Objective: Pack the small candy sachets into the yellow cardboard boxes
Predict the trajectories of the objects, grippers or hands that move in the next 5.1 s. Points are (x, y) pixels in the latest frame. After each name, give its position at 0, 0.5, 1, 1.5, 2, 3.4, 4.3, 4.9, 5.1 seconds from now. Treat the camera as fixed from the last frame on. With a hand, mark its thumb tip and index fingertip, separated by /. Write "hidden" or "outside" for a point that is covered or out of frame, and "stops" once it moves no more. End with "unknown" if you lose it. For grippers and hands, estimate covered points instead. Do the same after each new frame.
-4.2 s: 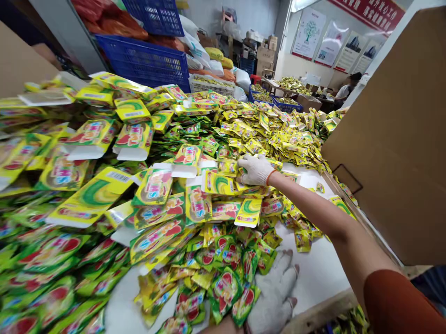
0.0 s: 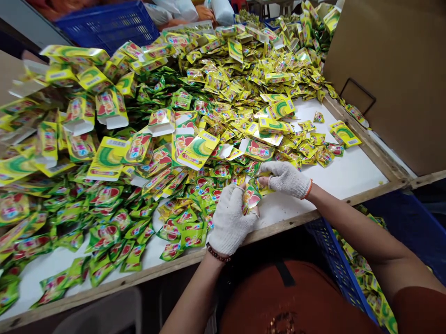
yellow watermelon-print candy box: (249, 197) (252, 198) (259, 204) (256, 217) stops
yellow watermelon-print candy box: (198, 149) (198, 149) (198, 149) (198, 149) (198, 149) (198, 149) (207, 134) (253, 158) (241, 164)
bunch of small candy sachets: (261, 178) (266, 187) hidden hidden hidden hidden hidden hidden hidden
bunch of small candy sachets: hidden hidden hidden (292, 169) (272, 170) (251, 173) (258, 167) (266, 170) (265, 172)
left hand: (252, 204)/(247, 186) (254, 204)/(252, 182) (257, 211)/(261, 189) (250, 198)/(251, 195) (247, 170)/(249, 172) (250, 168)/(252, 168) (215, 145)/(205, 133) (252, 169)/(249, 151) (246, 179)/(228, 139)
right hand: (260, 179)/(258, 178) (268, 187)/(269, 186) (263, 209)/(254, 208) (295, 170)/(290, 172) (273, 171)/(276, 169) (257, 169)/(263, 171) (251, 175)/(250, 164) (265, 166)/(258, 169) (261, 170)/(254, 168)

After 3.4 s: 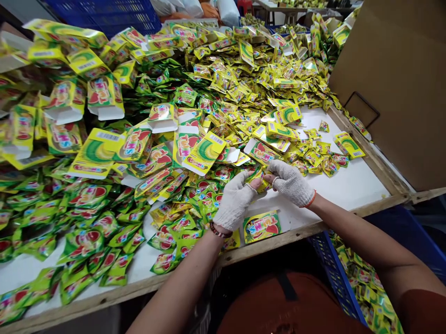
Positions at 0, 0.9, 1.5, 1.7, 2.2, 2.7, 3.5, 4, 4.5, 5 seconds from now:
yellow watermelon-print candy box: (204, 153) (218, 136) (264, 164) (250, 170) (250, 182) (254, 186) (257, 187) (277, 203) (292, 214) (292, 214)
bunch of small candy sachets: (259, 180) (268, 174) (277, 179) (275, 180) (273, 166) (266, 179) hidden hidden hidden hidden
bunch of small candy sachets: hidden hidden hidden hidden hidden hidden hidden hidden (288, 164) (273, 181)
left hand: (260, 176)/(260, 175) (227, 149)/(215, 135) (264, 177)/(259, 157) (261, 188)/(241, 144) (251, 191)/(247, 177) (249, 195)/(251, 177) (254, 194)/(253, 174) (282, 212)/(278, 189) (247, 173)/(250, 174) (258, 178)/(256, 181)
right hand: (264, 176)/(271, 178) (261, 183)/(260, 170) (278, 174)/(267, 177) (273, 178)/(262, 175) (269, 164)/(267, 158) (264, 180)/(268, 182) (266, 184)/(262, 187) (290, 179)/(292, 185) (295, 167)/(291, 164) (277, 177)/(274, 172)

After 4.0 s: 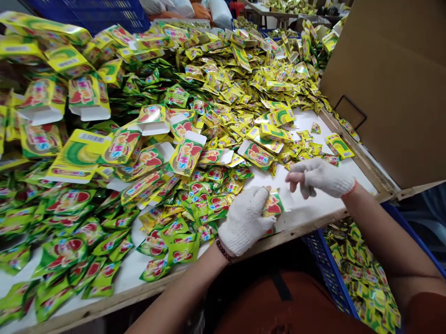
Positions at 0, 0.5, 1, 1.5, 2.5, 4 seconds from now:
yellow watermelon-print candy box: (272, 204) (287, 214) stops
yellow watermelon-print candy box: (187, 155) (187, 155) (187, 155) (187, 155) (206, 158) (245, 187)
bunch of small candy sachets: hidden (281, 165) (267, 182) (253, 179) (267, 166) (261, 178)
left hand: (277, 213)/(272, 190) (241, 175)/(244, 176) (253, 179)/(251, 183) (249, 175)/(248, 178) (203, 177)/(197, 157) (241, 194)/(243, 175)
right hand: (284, 180)/(286, 186) (288, 168)/(285, 165) (271, 178)/(268, 173) (257, 174)/(261, 171) (258, 163)/(261, 163) (261, 181)/(256, 182)

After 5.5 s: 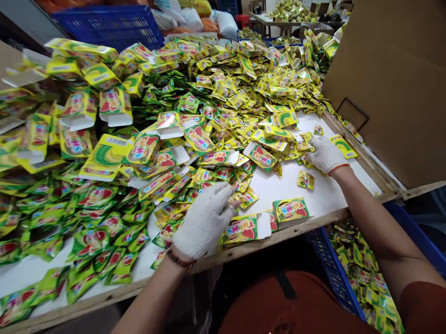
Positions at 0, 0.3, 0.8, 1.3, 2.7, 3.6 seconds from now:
yellow watermelon-print candy box: (199, 138) (199, 138) (199, 138) (199, 138) (215, 139) (251, 184)
bunch of small candy sachets: (305, 148) (306, 153) (293, 162) (254, 176) (261, 168) (263, 177)
left hand: (237, 202)/(238, 196) (248, 168)/(245, 169) (249, 175)/(235, 171) (247, 173)/(246, 178) (219, 156)/(207, 140) (250, 193)/(247, 176)
right hand: (305, 156)/(304, 149) (308, 157)/(308, 153) (293, 158)/(293, 157) (259, 171)/(252, 170) (257, 164)/(259, 161) (259, 176)/(258, 176)

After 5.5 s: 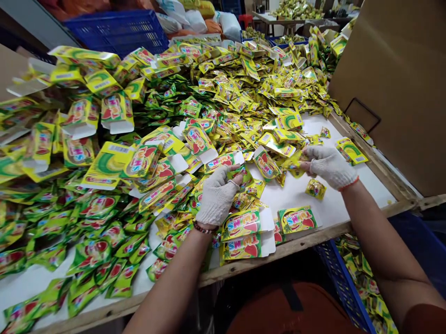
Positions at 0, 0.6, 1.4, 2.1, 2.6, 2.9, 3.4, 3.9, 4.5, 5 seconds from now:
yellow watermelon-print candy box: (223, 161) (223, 161) (223, 161) (238, 178) (244, 189) (248, 190) (250, 191) (251, 195) (251, 208) (242, 206)
bunch of small candy sachets: hidden (256, 175) (258, 173) (264, 172) (260, 179) (259, 181) (262, 181) hidden hidden hidden
bunch of small candy sachets: hidden hidden hidden hidden hidden hidden hidden hidden (305, 157) (305, 169)
left hand: (243, 175)/(241, 169) (244, 175)/(239, 170) (251, 173)/(248, 175) (243, 185)/(230, 176) (243, 195)/(243, 182) (249, 197)/(246, 182) (251, 196)/(250, 176) (253, 195)/(252, 177) (250, 185)/(249, 185) (260, 179)/(259, 173)

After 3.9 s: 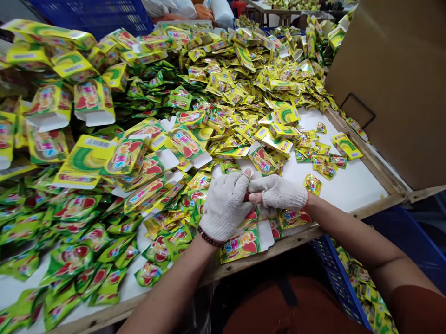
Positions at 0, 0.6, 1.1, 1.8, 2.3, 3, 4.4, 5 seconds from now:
yellow watermelon-print candy box: (248, 192) (249, 206) (240, 205) stops
yellow watermelon-print candy box: (190, 147) (190, 147) (190, 147) (190, 147) (190, 147) (191, 152) (242, 177) (246, 181)
bunch of small candy sachets: hidden (302, 153) (302, 165) (251, 165) (253, 170) (260, 172) (266, 163) (258, 169)
left hand: (250, 193)/(249, 174) (247, 182)/(246, 182) (258, 176)/(256, 170) (246, 171)/(246, 174) (253, 175)/(243, 185) (191, 149)/(202, 144) (238, 189)/(238, 167) (243, 189)/(243, 166)
right hand: (247, 200)/(249, 201) (302, 160)/(305, 149) (303, 168)/(296, 168) (258, 164)/(259, 165) (251, 175)/(253, 163) (256, 173)/(261, 175) (260, 159)/(266, 162) (258, 174)/(258, 176)

